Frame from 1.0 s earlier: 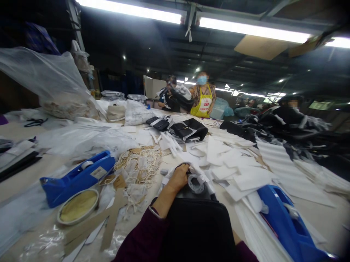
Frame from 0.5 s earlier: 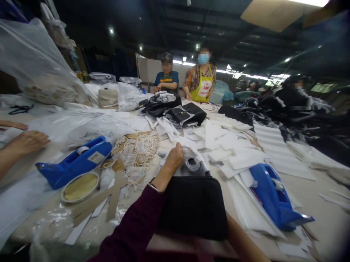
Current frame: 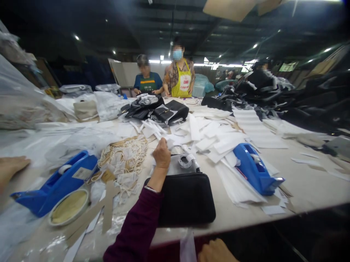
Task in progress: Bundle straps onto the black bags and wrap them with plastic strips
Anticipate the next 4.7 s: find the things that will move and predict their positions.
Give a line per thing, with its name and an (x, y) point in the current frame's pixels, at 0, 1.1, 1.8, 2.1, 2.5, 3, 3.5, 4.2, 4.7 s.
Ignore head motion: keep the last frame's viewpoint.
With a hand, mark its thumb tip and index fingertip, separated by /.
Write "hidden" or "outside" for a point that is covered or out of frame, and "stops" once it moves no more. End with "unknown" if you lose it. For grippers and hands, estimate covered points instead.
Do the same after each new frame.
translucent white plastic strip: (188, 246) (173, 178) (174, 189) (174, 188) (175, 187) (176, 200) (176, 236) (172, 220) (173, 197)
left hand: (164, 144)/(166, 143) (169, 155)/(175, 154) (171, 154)/(176, 154) (171, 153)/(178, 152) (172, 202)/(181, 192) (174, 211)/(182, 195) (175, 214)/(183, 196) (175, 212)/(181, 193) (166, 203)/(173, 194)
right hand: (188, 258)/outside (175, 185)/(170, 191) (177, 210)/(169, 209) (176, 226)/(170, 214) (180, 225)/(172, 213) (203, 255)/(194, 253) outside (180, 248)/(167, 254) (177, 184)/(175, 189)

